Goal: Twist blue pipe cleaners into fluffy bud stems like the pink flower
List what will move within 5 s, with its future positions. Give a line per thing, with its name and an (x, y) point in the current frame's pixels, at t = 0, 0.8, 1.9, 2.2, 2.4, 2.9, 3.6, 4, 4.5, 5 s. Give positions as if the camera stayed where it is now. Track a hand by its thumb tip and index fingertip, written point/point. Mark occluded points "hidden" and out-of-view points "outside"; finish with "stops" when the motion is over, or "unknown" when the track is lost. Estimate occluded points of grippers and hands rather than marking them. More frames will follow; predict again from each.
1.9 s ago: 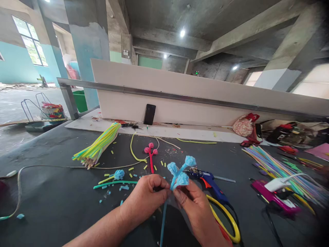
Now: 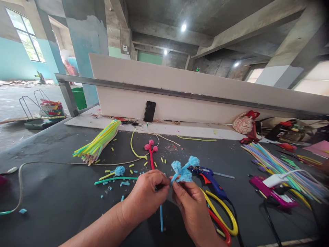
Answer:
blue pipe cleaner bud stem bunch: (175, 178) (177, 181) (202, 201) (199, 198) (189, 186) (186, 190) (180, 185) (180, 183) (180, 182) (183, 188)
left hand: (165, 186)/(169, 194) (170, 188)/(169, 193) (188, 222)/(183, 225) (189, 218)/(184, 220) (186, 206)/(181, 208) (183, 203)/(178, 207) (181, 193)/(176, 198) (181, 190)/(176, 197) (180, 190)/(176, 193) (182, 198)/(176, 201)

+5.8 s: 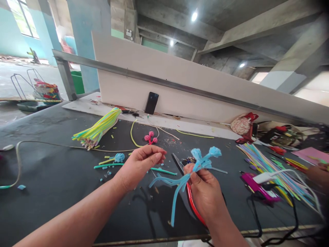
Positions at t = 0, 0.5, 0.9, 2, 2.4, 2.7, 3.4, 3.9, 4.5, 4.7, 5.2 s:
blue pipe cleaner bud stem bunch: (188, 176) (193, 174) (199, 177) (185, 189) (183, 195) (182, 200) (193, 205) (188, 186) (192, 199) (188, 199) (190, 198)
left hand: (162, 154)/(165, 154) (176, 182)/(169, 185) (178, 188)/(185, 177) (174, 212)/(171, 208) (176, 225)/(173, 214) (173, 220)/(171, 215) outside/(177, 237) (172, 218)/(174, 215) (187, 225)/(182, 235) (186, 233)/(175, 233) (185, 227)/(181, 230)
right hand: (191, 171)/(190, 170) (193, 170)/(190, 168) (197, 178)/(193, 175) (182, 196)/(180, 197) (182, 205)/(180, 202) (183, 209)/(179, 201) (189, 214)/(189, 218) (187, 190)/(186, 190) (193, 217)/(195, 218) (185, 215)/(188, 211) (191, 217)/(189, 213)

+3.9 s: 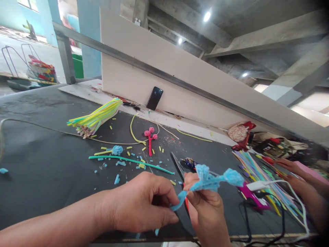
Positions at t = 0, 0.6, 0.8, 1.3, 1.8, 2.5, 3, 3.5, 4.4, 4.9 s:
blue pipe cleaner bud stem bunch: (191, 189) (196, 202) (192, 203) (194, 202) (185, 183) (179, 187) (173, 172) (164, 176) (160, 182) (162, 194)
left hand: (173, 221)/(174, 217) (192, 232)/(184, 242) (190, 240)/(177, 239) (187, 232)/(182, 235) (174, 193)/(172, 187) (154, 205)/(155, 201) (151, 190)/(157, 189) (137, 202)/(143, 200) (148, 196)/(150, 198) (148, 220)/(151, 207)
right hand: (190, 193)/(189, 192) (198, 223)/(196, 222) (190, 220)/(191, 216) (197, 223)/(193, 218) (186, 186)/(183, 181) (180, 185)/(181, 192) unknown

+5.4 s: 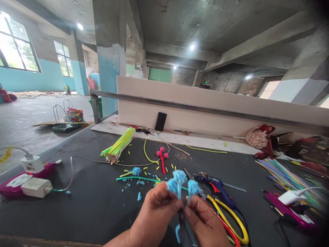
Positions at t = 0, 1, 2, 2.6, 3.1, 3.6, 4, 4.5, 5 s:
blue pipe cleaner bud stem bunch: (181, 196) (183, 185) (180, 190) (178, 189) (177, 191) stops
left hand: (185, 202)/(182, 207) (183, 185)/(180, 190) (185, 202)/(182, 191) (177, 198)/(176, 191) (179, 200)/(179, 191) (180, 201)/(179, 193) (180, 196)/(179, 192) (182, 202)/(181, 193) (180, 202)/(181, 194)

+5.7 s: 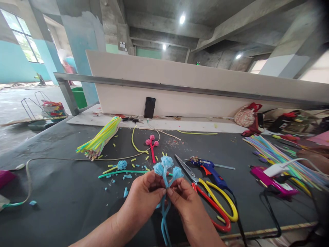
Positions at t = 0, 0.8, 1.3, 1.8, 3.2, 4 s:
blue pipe cleaner bud stem bunch: (167, 185) (171, 185) (168, 185) (172, 184) (179, 180) (176, 176)
left hand: (167, 193)/(168, 187) (169, 194)/(170, 190) (164, 196)/(167, 198) (169, 195)/(170, 190) (176, 195)/(175, 194) (174, 184)/(175, 187)
right hand: (167, 187)/(169, 190) (169, 187)/(174, 190) (166, 191)/(170, 192) (171, 190)/(170, 192) (176, 183)/(179, 190) (176, 179)/(178, 184)

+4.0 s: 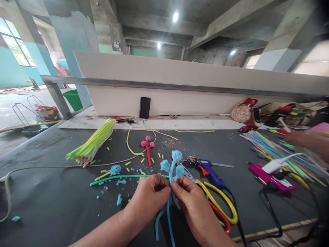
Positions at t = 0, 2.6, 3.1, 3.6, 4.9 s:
pink pipe cleaner flower: (148, 147) (143, 130) (143, 127) (152, 131) (142, 144)
left hand: (169, 188)/(171, 191) (141, 131)/(141, 130) (144, 129)/(141, 128) (156, 142)/(154, 140) (179, 177)/(176, 176)

